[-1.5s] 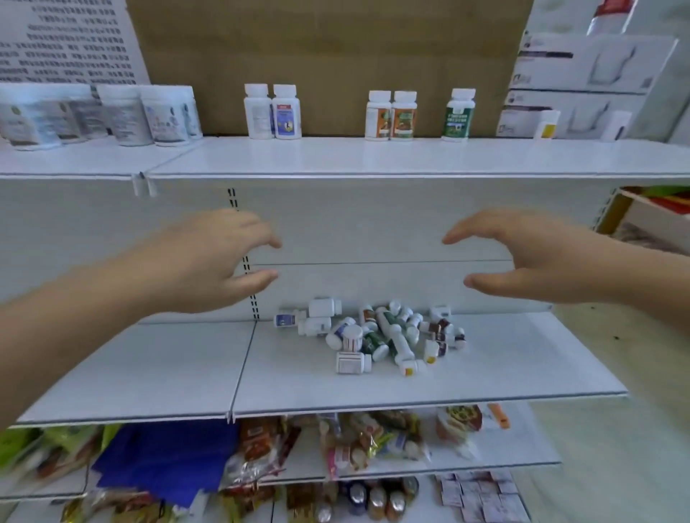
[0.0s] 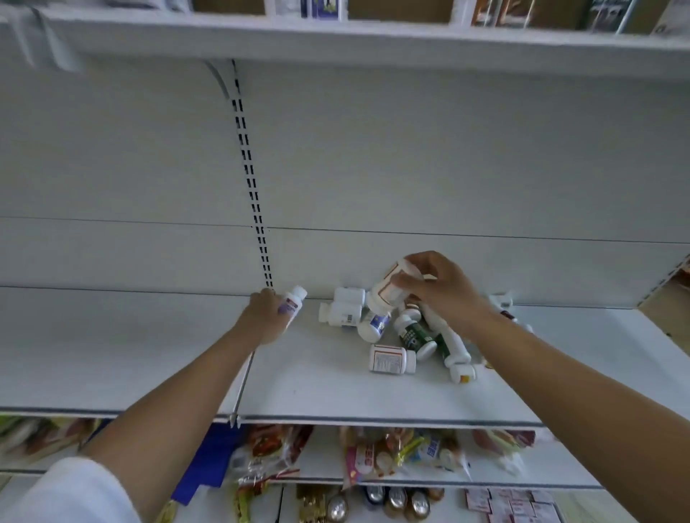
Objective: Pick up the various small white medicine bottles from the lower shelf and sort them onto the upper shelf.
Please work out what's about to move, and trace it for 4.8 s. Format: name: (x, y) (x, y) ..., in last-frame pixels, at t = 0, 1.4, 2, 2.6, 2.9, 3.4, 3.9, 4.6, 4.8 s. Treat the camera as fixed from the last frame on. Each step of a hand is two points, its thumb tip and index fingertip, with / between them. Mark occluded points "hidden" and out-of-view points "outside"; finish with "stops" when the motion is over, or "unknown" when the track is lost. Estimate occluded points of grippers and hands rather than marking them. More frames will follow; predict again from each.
white bottle with blue label: (290, 306) outside outside outside outside outside stops
white bottle with orange label: (392, 288) outside outside outside outside outside outside outside outside
left hand: (292, 311)/(279, 310) outside outside outside outside outside (500, 31)/(475, 41) (492, 22)/(464, 39) (531, 4)/(517, 13)
right hand: (394, 277)/(402, 264) outside outside (351, 10)/outside (350, 7)/outside outside (541, 14)/outside (583, 15)/(577, 11) (679, 14)/outside

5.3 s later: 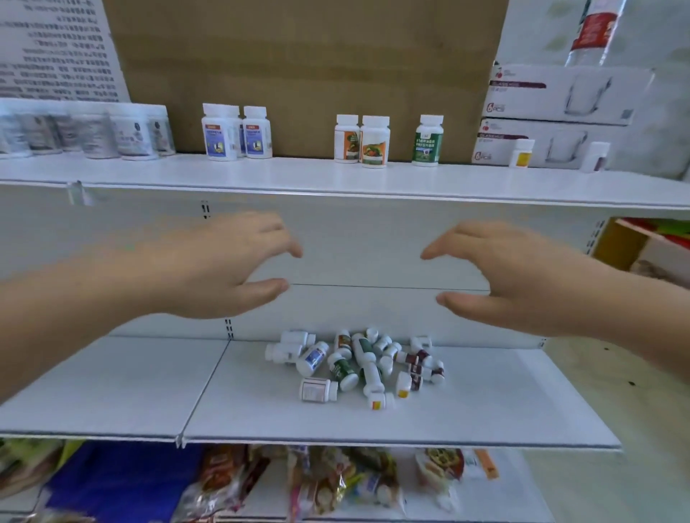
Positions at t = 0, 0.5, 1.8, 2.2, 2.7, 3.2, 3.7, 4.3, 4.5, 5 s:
white bottle with blue label: (284, 353) (284, 353) (287, 312) (301, 259) (254, 131) (253, 141) (254, 143) (246, 136) stops
white bottle with green label: (343, 371) (343, 371) (347, 314) (380, 246) (336, 102) (308, 118) (306, 138) (391, 127) (442, 129) (461, 146)
left hand: (291, 280)/(302, 258) (280, 334)/(289, 315) (296, 293)/(298, 303) (292, 270)/(296, 247) (258, 126)/(264, 118) (254, 133)/(259, 110) (251, 135)/(256, 109) (337, 164)/(344, 157) (384, 174)/(385, 172) (408, 179)/(411, 178)
right hand: (432, 294)/(412, 248) (380, 344)/(372, 323) (338, 303)/(337, 299) (369, 242)/(356, 226) (315, 85)/(317, 88) (287, 108)/(297, 107) (284, 128)/(297, 127) (373, 121)/(381, 109) (423, 122)/(433, 111) (453, 140)/(457, 130)

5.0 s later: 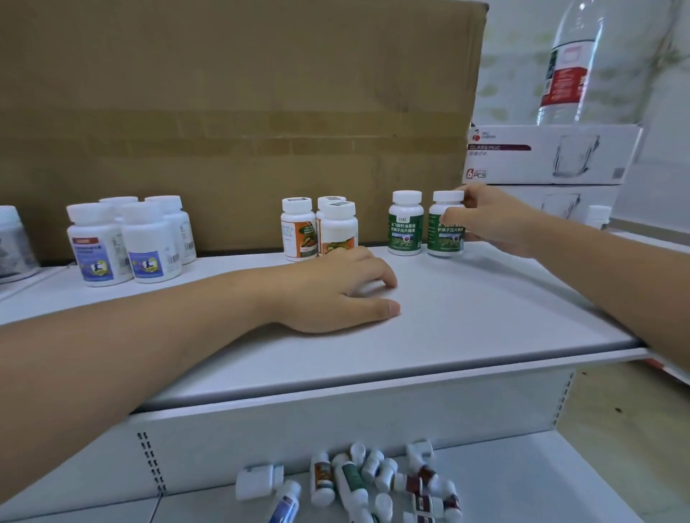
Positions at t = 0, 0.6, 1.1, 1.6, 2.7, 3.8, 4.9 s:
white bottle with blue label: (285, 505) (285, 505) (285, 505) (285, 505) (285, 509) outside (246, 254)
white bottle with orange label: outside outside outside outside outside outside (302, 251)
left hand: (399, 303)/(398, 288) (402, 304)/(399, 287) (383, 301)/(379, 291) outside/(362, 449) outside/(263, 505) outside/(322, 501) (260, 246)/(256, 237)
right hand: (439, 219)/(439, 204) (439, 232)/(440, 209) (463, 271)/(457, 251) outside/(560, 422) outside outside/(411, 490) (298, 275)/(300, 212)

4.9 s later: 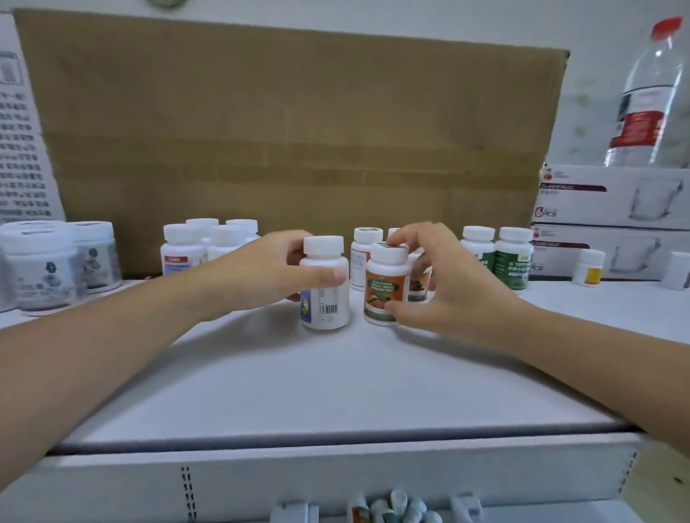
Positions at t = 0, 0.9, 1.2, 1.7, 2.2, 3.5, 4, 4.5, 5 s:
white bottle with blue label: (325, 283) (319, 286) (315, 283) (297, 281) (192, 286) (160, 267) stops
white bottle with orange label: (387, 284) (374, 271) stops
left hand: (345, 276)/(338, 266) (315, 283)/(327, 266) (310, 284)/(320, 264) (303, 279)/(294, 257) (198, 287)/(205, 254) (126, 338)/(123, 309) outside/(285, 456) outside outside
right hand: (381, 308)/(387, 245) (388, 303)/(370, 276) (390, 304)/(369, 278) (353, 344)/(335, 317) (350, 356)/(320, 324) (301, 343)/(286, 314) outside/(576, 456) outside outside

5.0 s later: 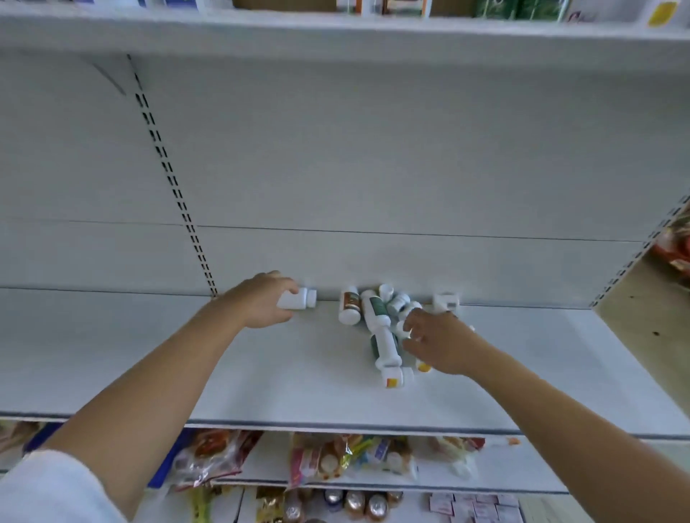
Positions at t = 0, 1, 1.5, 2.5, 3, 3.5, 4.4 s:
white bottle with blue label: (296, 299) (296, 247) (326, 96) outside outside outside outside
white bottle with green label: (385, 347) (414, 273) (617, 68) outside outside outside outside
left hand: (292, 313)/(296, 290) (306, 217)/(320, 232) unknown
right hand: (403, 340)/(407, 327) (403, 260)/(381, 274) unknown

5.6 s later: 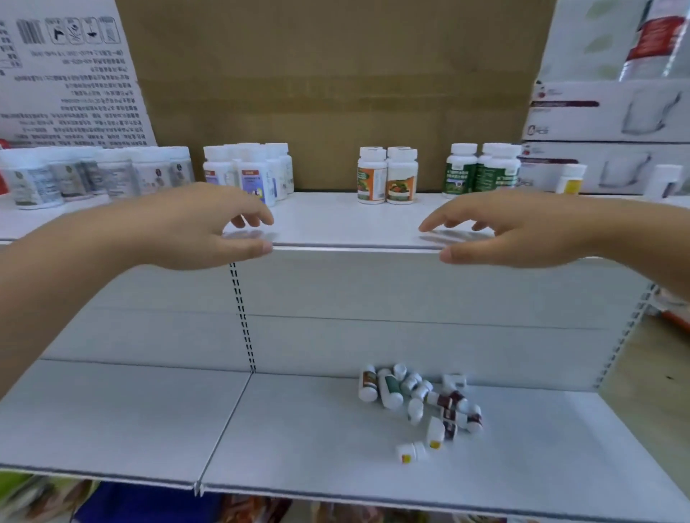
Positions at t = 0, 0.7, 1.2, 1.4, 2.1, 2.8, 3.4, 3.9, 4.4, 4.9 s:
white bottle with orange label: (369, 383) (369, 383) (369, 383) (369, 383) (346, 377) (355, 229) (369, 180) (372, 178) (364, 187) (368, 185)
white bottle with green label: (390, 388) (390, 388) (390, 388) (390, 388) (398, 367) (503, 236) (445, 173) (424, 170) (426, 174) (426, 176)
left hand: (276, 243)/(277, 224) (349, 399)/(348, 369) (352, 405)/(351, 392) (370, 387)/(359, 394) (350, 372)/(358, 368) (363, 205)/(386, 211) (382, 155)/(386, 160) (388, 169)/(385, 168) (378, 182)/(365, 168) (375, 187)/(364, 170)
right hand: (437, 252)/(413, 228) (539, 441)/(509, 399) (445, 433)/(433, 410) (410, 394)/(410, 382) (393, 373)/(387, 374) (509, 222)/(452, 231) (428, 171)/(419, 164) (418, 171)/(411, 153) (421, 190)/(412, 156) (421, 191)/(413, 160)

